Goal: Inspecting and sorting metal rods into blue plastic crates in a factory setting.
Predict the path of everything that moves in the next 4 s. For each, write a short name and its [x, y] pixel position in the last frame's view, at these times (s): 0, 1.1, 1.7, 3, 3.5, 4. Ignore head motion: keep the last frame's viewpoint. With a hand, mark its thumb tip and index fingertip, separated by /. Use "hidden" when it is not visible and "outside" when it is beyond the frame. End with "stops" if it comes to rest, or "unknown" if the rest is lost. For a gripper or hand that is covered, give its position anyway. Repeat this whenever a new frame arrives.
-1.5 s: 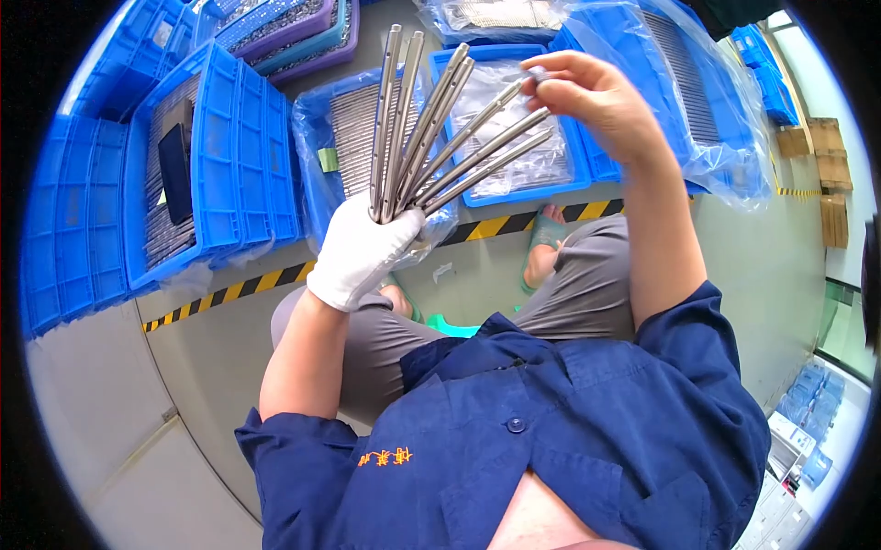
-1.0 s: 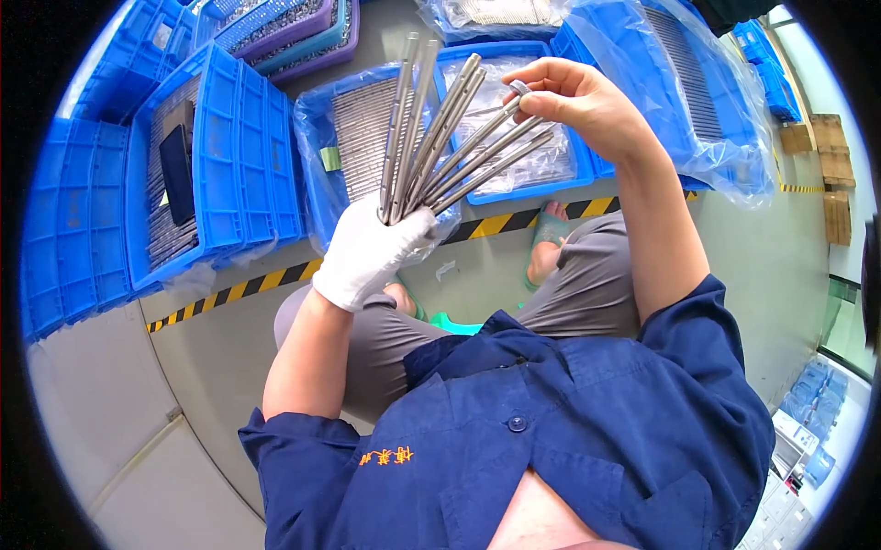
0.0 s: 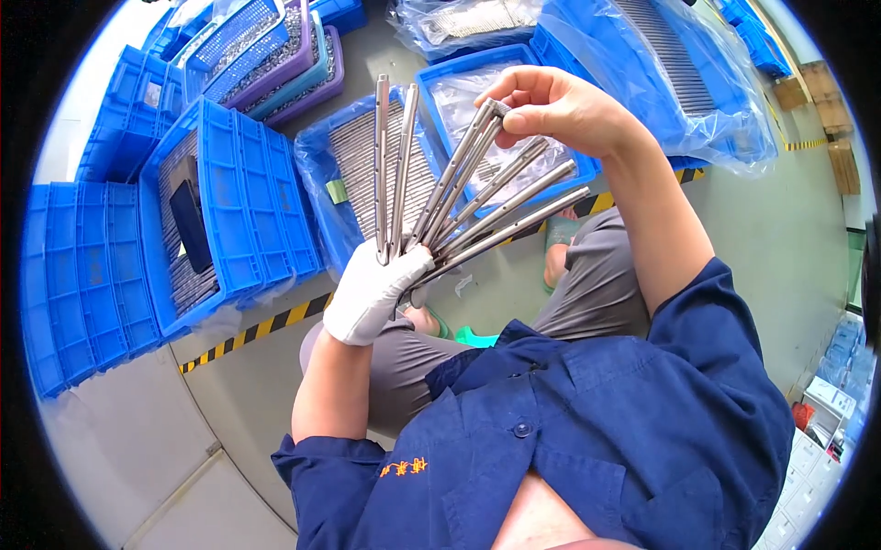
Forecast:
bundle of metal rods: [452, 199] [446, 190] [452, 198] [511, 255] [520, 265] [526, 272]
small metal ring gauge: [500, 110] [517, 88] [515, 103] [505, 126] [513, 112] [520, 123]
left hand: [424, 247]/[430, 253] [432, 251]/[435, 249] [441, 255]/[444, 253] [481, 300]/[488, 280] [492, 313]/[495, 281] [499, 319]/[505, 288]
right hand: [506, 120]/[479, 103] [520, 106]/[498, 86] [521, 116]/[496, 93] [510, 139]/[489, 122] [532, 114]/[489, 105] [535, 142]/[502, 114]

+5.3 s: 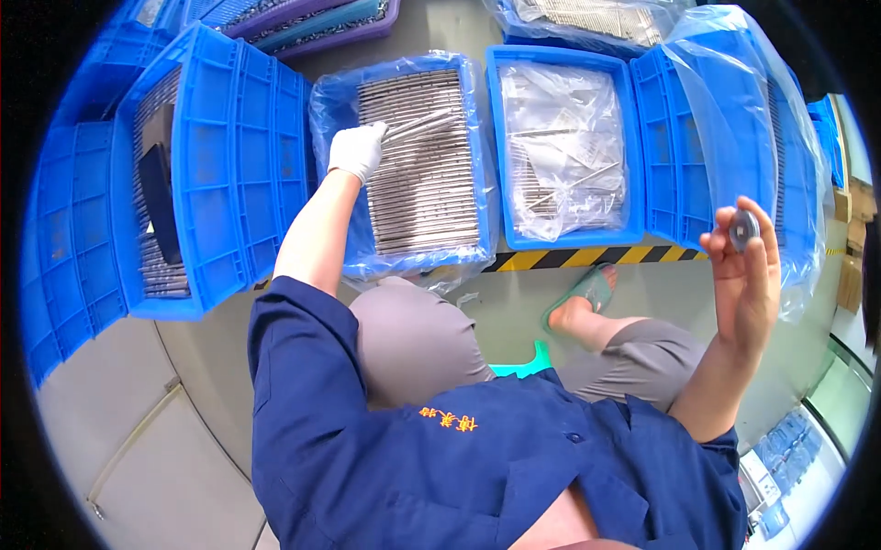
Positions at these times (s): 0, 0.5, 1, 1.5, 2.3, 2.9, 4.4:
small metal ring gauge: [743, 230] [721, 219] [710, 224] [695, 225] [650, 229] [758, 321] hidden
left hand: [376, 136]/[379, 134] [408, 145]/[409, 110] [417, 125]/[423, 112] [427, 105]/[427, 101] [364, 108]/[360, 112] [783, 190]/[792, 155] [756, 129]/[751, 122]
right hand: [757, 242]/[740, 196] [733, 229]/[716, 191] [722, 234]/[706, 196] [707, 235]/[691, 198] [651, 247]/[647, 210] [748, 349]/[760, 304] unknown

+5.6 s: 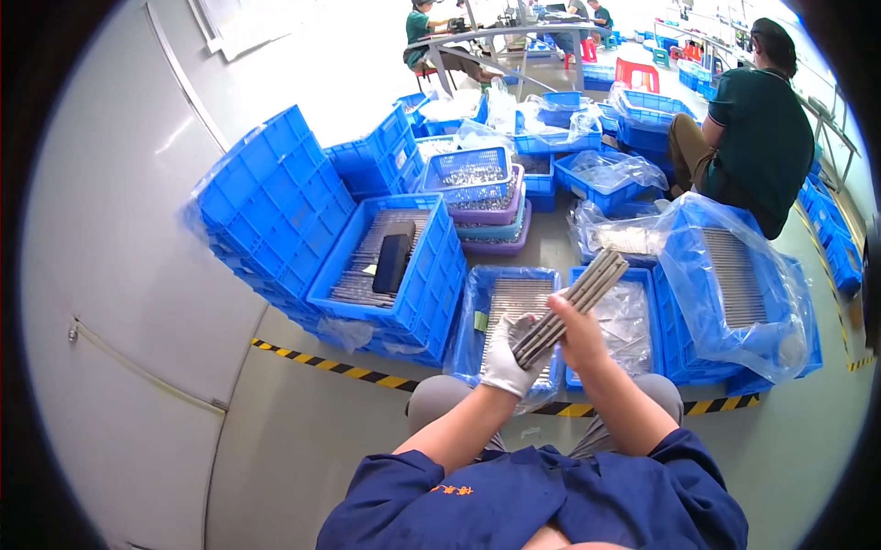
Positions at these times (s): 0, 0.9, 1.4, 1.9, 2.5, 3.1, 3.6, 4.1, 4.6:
bundle of metal rods: [569, 308] [565, 337] [561, 343] [563, 339] [582, 294] [557, 289] [543, 293] [541, 294] [533, 291]
left hand: [504, 317]/[531, 314] [407, 261]/[376, 246] [407, 259]/[377, 246] [409, 248]/[389, 239] [547, 304]/[571, 318] [555, 326]/[558, 336] [542, 327]/[542, 341] stops
right hand: [556, 296]/[556, 296] [555, 329]/[551, 341] [551, 334]/[548, 344] [553, 326]/[548, 337] [571, 277]/[571, 286] [558, 291]/[556, 295] [559, 295]/[552, 294] [556, 296]/[549, 295] [568, 305]/[556, 289]

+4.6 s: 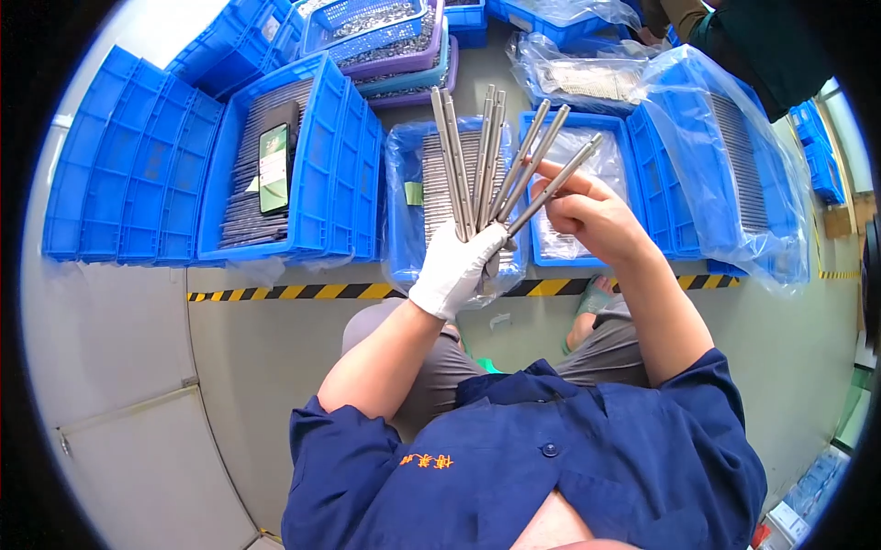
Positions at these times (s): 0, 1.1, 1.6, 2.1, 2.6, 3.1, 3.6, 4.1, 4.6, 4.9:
bundle of metal rods: [489, 176] [559, 236] [565, 260] [514, 207] [500, 228] [571, 306] [556, 364] [577, 265] [523, 174] [506, 163]
left hand: [501, 229]/[506, 242] [525, 260]/[541, 274] [539, 284]/[556, 326] [526, 218]/[542, 239] [528, 224]/[535, 233] [588, 354]/[590, 349] [564, 386]/[576, 393] [511, 268]/[548, 293] [525, 231]/[525, 234] [514, 211]/[511, 227]
right hand: [550, 198]/[524, 168] [557, 146]/[522, 154] [618, 150]/[582, 159] [540, 206]/[551, 202] [510, 321]/[506, 267] [585, 237]/[540, 240] [550, 344]/[546, 356] [555, 255]/[560, 255] [580, 172]/[566, 163] [560, 222]/[537, 215]

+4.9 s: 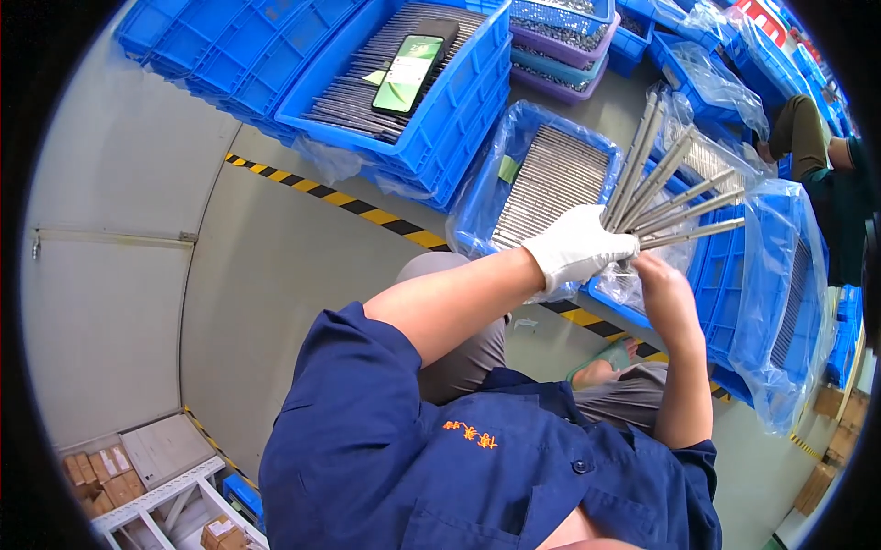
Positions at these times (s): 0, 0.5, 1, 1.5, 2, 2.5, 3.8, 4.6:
small metal ring gauge: hidden [739, 237] [718, 231] [736, 251] [709, 262] [722, 254] [714, 254] [711, 266]
bundle of metal rods: [654, 199] [657, 209] [644, 218] [644, 220] [634, 224] [638, 235] [642, 285] [642, 292]
left hand: [640, 243]/[625, 253] [638, 261]/[629, 261] [632, 265]/[621, 270] [616, 256]/[601, 270] [608, 260]/[596, 263] [605, 266]/[598, 259] [613, 300]/[612, 295] [619, 306]/[618, 303]
right hand: [651, 271]/[636, 253] [750, 244]/[741, 215] [721, 241]/[724, 216] [739, 263]/[739, 232] [704, 277]/[710, 246] [721, 261]/[717, 237] [721, 264]/[704, 234] [712, 274]/[707, 252]

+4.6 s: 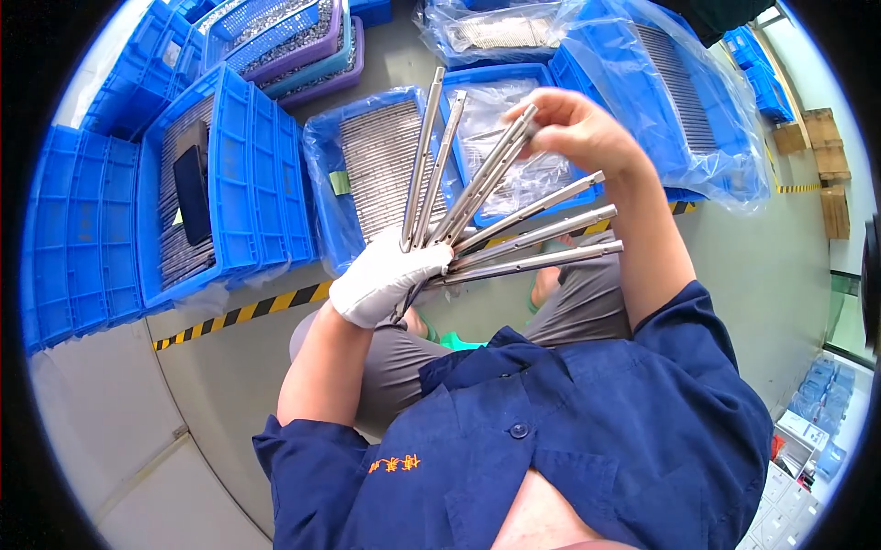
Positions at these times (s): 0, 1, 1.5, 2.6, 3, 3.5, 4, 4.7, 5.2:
small metal ring gauge: [529, 128] [515, 115] [533, 102] [568, 99] [549, 114] [525, 135] [500, 157] [519, 94] [516, 100]
bundle of metal rods: [475, 213] [510, 251] [517, 245] [436, 186] [452, 240] [487, 153] [431, 165] [411, 155] [411, 160]
left hand: [454, 250]/[466, 239] [481, 286]/[482, 279] [486, 288]/[477, 293] [456, 228]/[470, 224] [462, 247]/[474, 254] [388, 177]/[430, 167] [450, 218]/[454, 224] [424, 213]/[426, 236] [426, 216]/[425, 238]
right hand: [534, 136]/[516, 119] [526, 116]/[502, 109] [539, 114]/[521, 104] [560, 75]/[545, 73] [446, 222]/[428, 213] [443, 152]/[438, 151] [475, 129]/[457, 137] [530, 90]/[502, 73] [513, 105]/[497, 79]

